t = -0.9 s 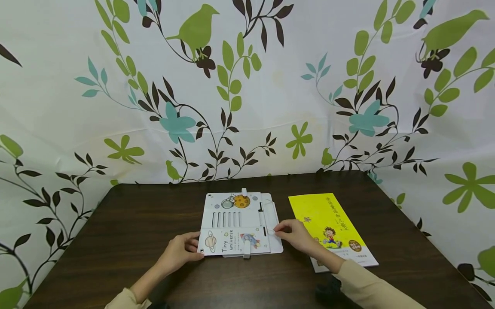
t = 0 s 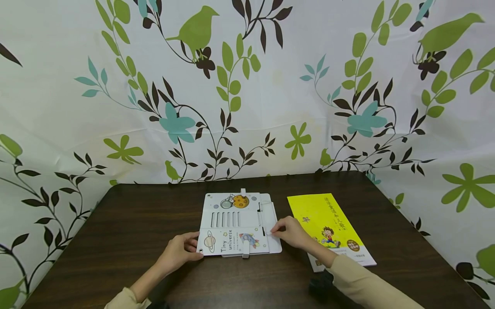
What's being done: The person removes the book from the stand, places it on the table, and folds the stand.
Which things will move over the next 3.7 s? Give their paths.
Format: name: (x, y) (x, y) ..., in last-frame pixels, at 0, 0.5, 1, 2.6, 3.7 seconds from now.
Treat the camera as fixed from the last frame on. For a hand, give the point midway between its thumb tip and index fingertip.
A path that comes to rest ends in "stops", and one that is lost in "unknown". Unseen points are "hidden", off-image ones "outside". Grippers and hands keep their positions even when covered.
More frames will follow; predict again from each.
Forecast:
right hand: (269, 236) (268, 237) (246, 249) (243, 235) unknown

